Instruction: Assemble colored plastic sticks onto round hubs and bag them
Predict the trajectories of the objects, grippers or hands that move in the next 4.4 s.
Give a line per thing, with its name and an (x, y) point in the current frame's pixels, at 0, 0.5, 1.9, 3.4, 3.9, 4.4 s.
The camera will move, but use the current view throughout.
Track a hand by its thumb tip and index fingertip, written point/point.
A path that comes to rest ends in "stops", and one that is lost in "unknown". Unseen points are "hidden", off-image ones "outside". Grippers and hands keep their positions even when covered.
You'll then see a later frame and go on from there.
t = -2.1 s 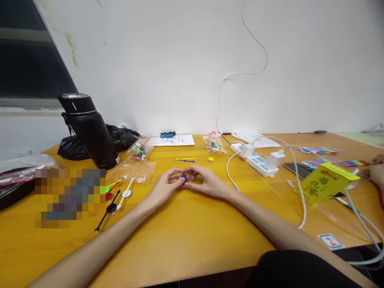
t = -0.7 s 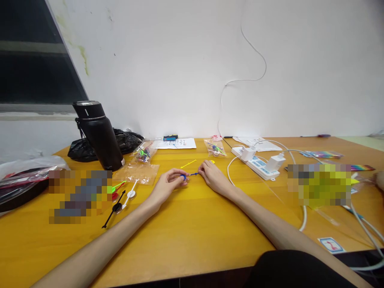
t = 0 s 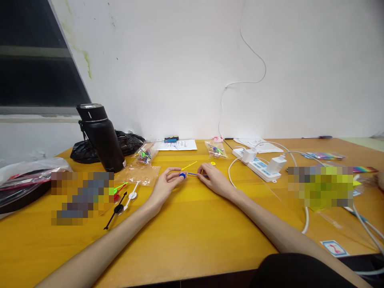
blue plastic stick: (193, 174) (191, 166) (186, 170) (183, 178) (182, 179) (187, 176)
left hand: (186, 175)/(181, 171) (189, 178)/(186, 174) (189, 179)/(188, 173) (190, 180)/(189, 177) (190, 181)/(187, 179) (187, 178)/(183, 176)
right hand: (199, 174)/(199, 175) (196, 170)/(196, 169) (193, 173)/(193, 181) (190, 183)/(194, 192) (190, 183)/(193, 194) (195, 171)/(198, 179)

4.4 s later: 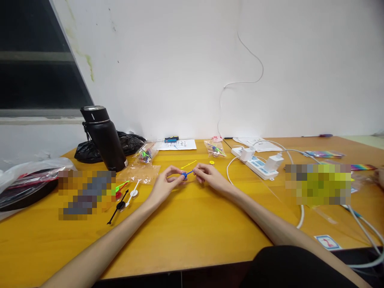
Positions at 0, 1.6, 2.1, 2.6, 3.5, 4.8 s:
blue round hub: (184, 174) hidden hidden (105, 216) stops
blue plastic stick: (186, 174) hidden hidden (102, 217) stops
yellow round hub: (211, 162) (211, 162) (211, 162) (202, 166) (186, 174) (186, 174)
yellow plastic stick: (188, 164) (188, 164) (188, 164) (188, 164) (188, 164) (194, 172)
left hand: (186, 176)/(182, 174) (112, 212)/(106, 215) (153, 177)/(150, 179) (187, 175)/(188, 180) (189, 177)/(188, 174) (190, 176)/(189, 173)
right hand: (193, 169)/(197, 177) (191, 177)/(191, 185) (198, 171)/(198, 176) (215, 166)/(210, 162) (195, 172)/(191, 169) (197, 170)/(197, 171)

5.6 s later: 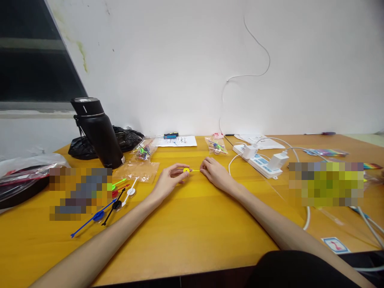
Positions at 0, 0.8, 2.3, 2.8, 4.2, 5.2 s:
yellow plastic stick: (196, 170) (199, 172) (202, 170) (196, 164) (185, 168) (184, 171)
right hand: (202, 169)/(201, 171) (204, 169)/(203, 171) (209, 169)/(209, 171) (198, 164)/(196, 166) (191, 174)/(191, 172) (188, 175)/(189, 173)

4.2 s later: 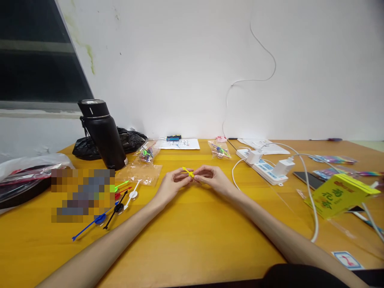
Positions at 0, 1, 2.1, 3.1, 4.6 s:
yellow round hub: (190, 174) (188, 176) (185, 170) (141, 205) (138, 209)
yellow plastic stick: (189, 172) (187, 175) (187, 171) (142, 208) (136, 210)
left hand: (195, 178)/(194, 171) (194, 178)/(193, 174) (189, 170)/(186, 168) (146, 207)/(147, 203) (146, 190)/(149, 185)
right hand: (195, 178)/(194, 177) (192, 180)/(192, 178) (199, 171)/(199, 177) (197, 175)/(197, 182) (196, 177)/(196, 183)

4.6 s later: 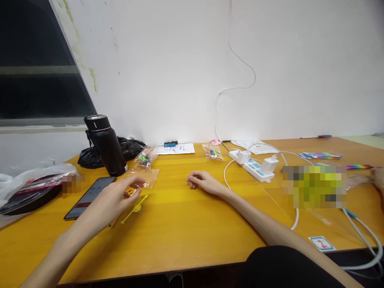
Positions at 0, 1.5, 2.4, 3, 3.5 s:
clear empty plastic bag: (144, 178) (139, 177) (160, 169) (174, 170) (165, 164)
left hand: (143, 190)/(145, 186) (154, 179)/(155, 179) (178, 173)/(175, 171) (181, 186)/(177, 155) (169, 170)/(165, 152)
right hand: (188, 177)/(189, 183) (191, 179)/(191, 182) (177, 169)/(174, 174) (182, 172)/(179, 166) (176, 169)/(171, 168)

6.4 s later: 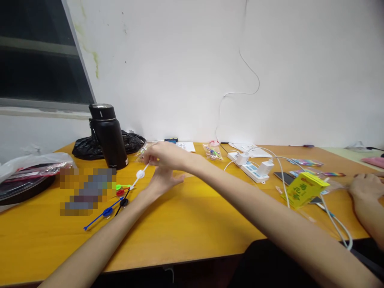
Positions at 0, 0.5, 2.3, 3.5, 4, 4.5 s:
blue round hub: (107, 212) (107, 212) (107, 212) (107, 212) (105, 214) (147, 147)
blue plastic stick: (105, 213) (105, 213) (105, 213) (105, 213) (101, 216) (146, 148)
clear empty plastic bag: (172, 174) (176, 166) hidden hidden (182, 165) (171, 167)
white stick with hub: (140, 174) (188, 153) hidden hidden hidden hidden
black stick with hub: (124, 202) (124, 202) (141, 170) hidden (173, 172) (173, 167)
right hand: (153, 159)/(147, 165) (203, 150)/(199, 150) (153, 163)/(148, 167) (145, 185)/(140, 188) (110, 214)/(116, 212) (160, 142)/(153, 142)

